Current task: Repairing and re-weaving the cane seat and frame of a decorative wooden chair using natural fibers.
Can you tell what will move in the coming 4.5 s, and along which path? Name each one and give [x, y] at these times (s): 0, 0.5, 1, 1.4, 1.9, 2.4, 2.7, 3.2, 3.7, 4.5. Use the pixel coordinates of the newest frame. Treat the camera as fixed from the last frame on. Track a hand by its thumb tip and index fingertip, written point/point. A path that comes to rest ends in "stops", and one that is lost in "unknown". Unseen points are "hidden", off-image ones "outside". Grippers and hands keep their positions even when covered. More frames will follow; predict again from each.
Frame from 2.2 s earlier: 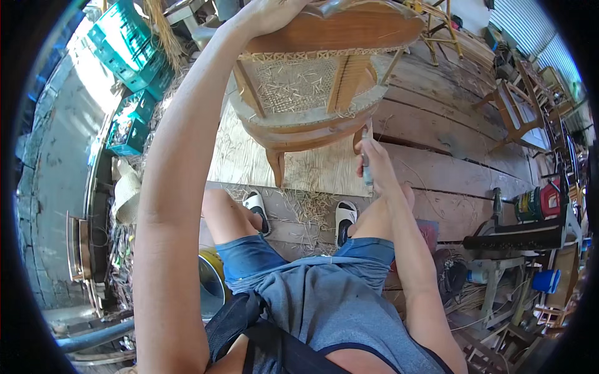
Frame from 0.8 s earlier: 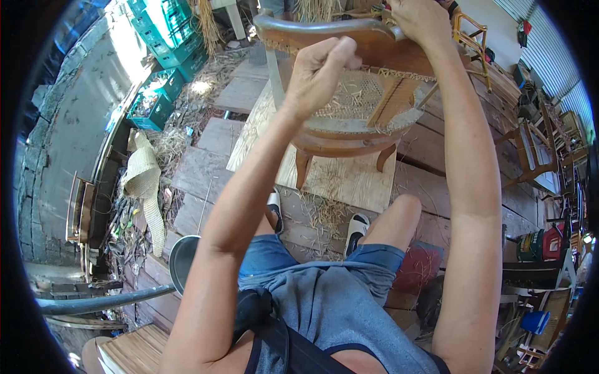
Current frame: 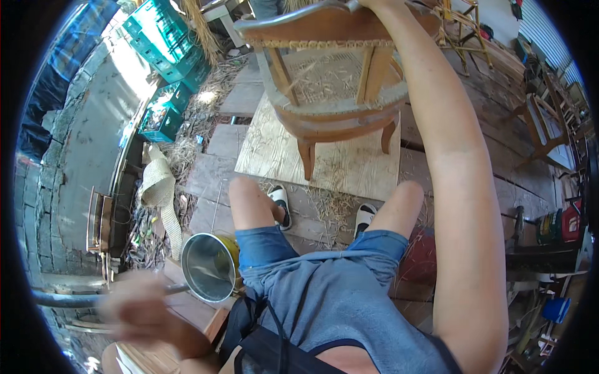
carved wooden chair with cane seat: [329, 79] [334, 75] [336, 69] [349, 73] [349, 77] [331, 79] [321, 85] stops
metal utility knife: [354, 6] [355, 7] [384, 95] [403, 82] [462, 270] [417, 171] [309, 68] [310, 61] [310, 54] [320, 55]
thin strip of old cane: hidden hidden [368, 57] [379, 62] [447, 263] hidden hidden hidden hidden hidden
left hand: [116, 311]/[141, 310] [94, 240]/[106, 243] [238, 85]/[237, 79] outside/[323, 10] outside/[310, 8] [281, 7]/[275, 23] [283, 9]/[279, 26] [284, 6]/[285, 20] [283, 9]/[281, 19] [286, 12]/[279, 18]
right hand: outside [358, 2]/[361, 15] [388, 73]/[384, 79] [415, 54]/[406, 64] [477, 245]/[469, 247] [415, 176]/[415, 184] [328, 74]/[327, 69] [295, 59]/[301, 57] [327, 59]/[330, 53] [338, 61]/[342, 54]

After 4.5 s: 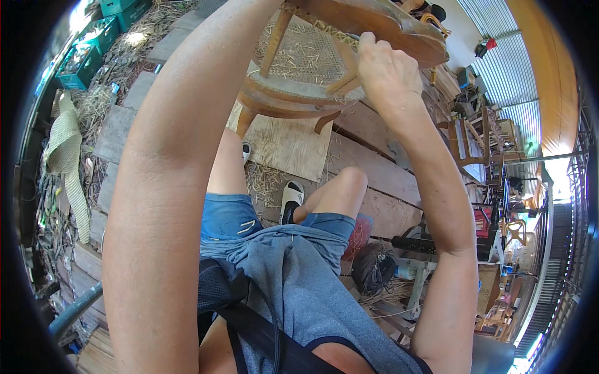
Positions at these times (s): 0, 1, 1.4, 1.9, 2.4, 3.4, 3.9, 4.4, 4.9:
carved wooden chair with cane seat: [318, 61] [315, 61] [315, 60] [320, 58] [320, 58] [319, 62] [323, 58] [331, 62] [358, 66]
metal utility knife: [353, 37] [310, 143] [365, 47] hidden hidden [378, 52] [368, 71] [350, 60] hidden
left hand: outside outside outside outside outside outside outside [435, 31]/[394, 18] [445, 46]/[404, 12]
right hand: [371, 54]/[375, 49] [336, 138]/[330, 135] [383, 64]/[383, 55] [374, 99]/[375, 95] [334, 139]/[332, 138] [395, 68]/[393, 60] [366, 77]/[363, 71] [353, 61]/[343, 58] [328, 95]/[322, 97]

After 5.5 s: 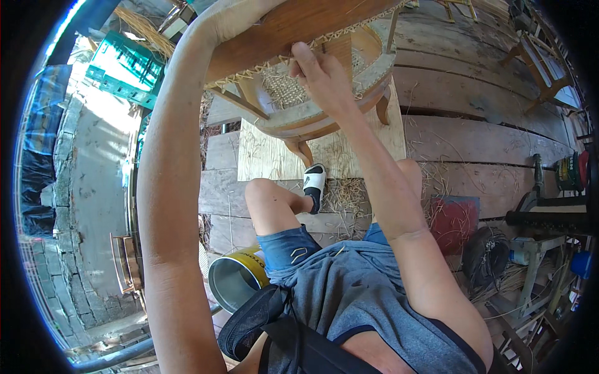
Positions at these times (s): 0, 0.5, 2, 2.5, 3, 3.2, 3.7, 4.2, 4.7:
carved wooden chair with cane seat: [304, 75] [302, 72] [318, 73] [306, 56] [300, 57] [296, 64] [326, 155] [345, 163] [352, 142]
metal utility knife: hidden hidden [445, 124] hidden hidden hidden hidden [469, 214] [424, 200]
left hand: outside outside outside outside outside outside [201, 151]/[184, 138] [259, 181]/[228, 160] [248, 187]/[255, 178]
right hand: [299, 52]/[297, 77] [312, 57]/[315, 71] [441, 128]/[444, 121] unknown

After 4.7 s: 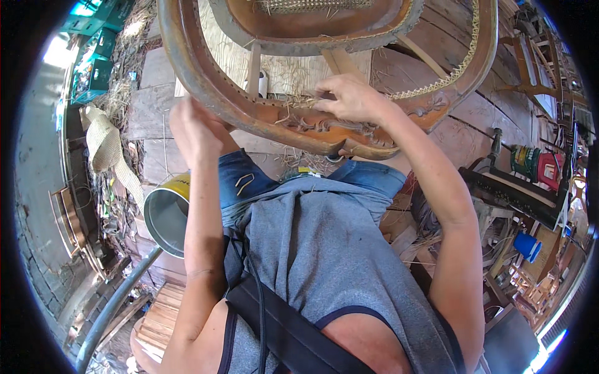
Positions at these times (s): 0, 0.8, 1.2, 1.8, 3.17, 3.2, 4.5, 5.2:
metal utility knife: [407, 130] [321, 92] [323, 89] hidden [316, 90] [315, 91] hidden [374, 11]
left hand: [189, 95]/[198, 84] [299, 122]/[300, 115] [302, 128]/[304, 121] [295, 137]/[300, 129] [290, 126]/[293, 121] [289, 127]/[292, 123] [279, 126]/[282, 119] [274, 126]/[276, 117]
right hand: [318, 108]/[317, 97] [316, 101]/[322, 98] [316, 95]/[327, 97] [313, 103]/[318, 96] [306, 96]/[310, 98] [305, 98]/[309, 98] [329, 61]/[329, 44] [348, 22]/[348, 25]

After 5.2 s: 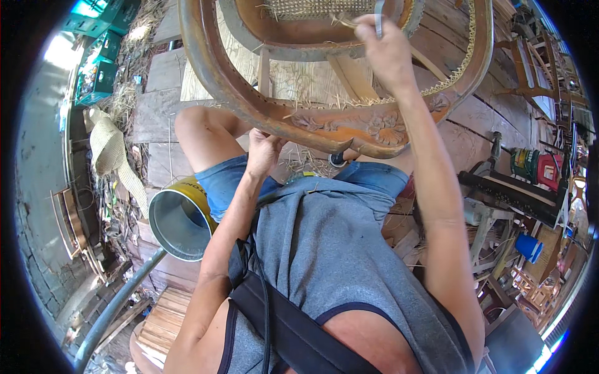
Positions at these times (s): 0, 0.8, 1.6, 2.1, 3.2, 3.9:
metal utility knife: [378, 21] [306, 94] [310, 93] [326, 113] [328, 108] [345, 87]
left hand: [283, 129]/[285, 121] [288, 128]/[289, 121] [301, 129]/[302, 125] [301, 126]/[302, 121] [310, 128]/[312, 119] [324, 129]/[326, 117]
right hand: [355, 31]/[355, 33] [306, 97]/[312, 93] [314, 97]/[320, 91] [330, 116]/[319, 98] [333, 114]/[325, 98] [338, 102]/[333, 87]

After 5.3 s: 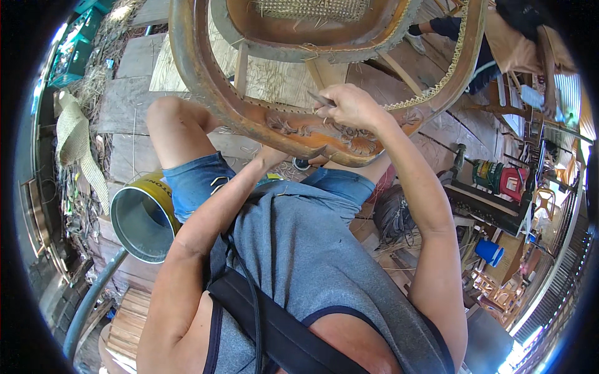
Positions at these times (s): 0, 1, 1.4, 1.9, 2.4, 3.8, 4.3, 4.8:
carved wooden chair with cane seat: [314, 58] [316, 54] [314, 57] [320, 55] [314, 54] [305, 32] stops
metal utility knife: [322, 100] [328, 100] [346, 79] [369, 45] hidden [302, 52] [298, 58] [292, 55]
left hand: [299, 144]/[303, 134] [302, 147]/[301, 138] [297, 147]/[298, 139] [298, 142]/[299, 134] [306, 144]/[309, 132] [277, 108]/[279, 105] [273, 93]/[280, 91] [279, 101]/[277, 98]
right hand: [327, 111]/[323, 104] [323, 109]/[330, 109] [334, 78]/[333, 73] [357, 51]/[354, 49] [334, 94]/[341, 94] [302, 58]/[307, 58] [298, 66]/[299, 59] [288, 70]/[294, 64]

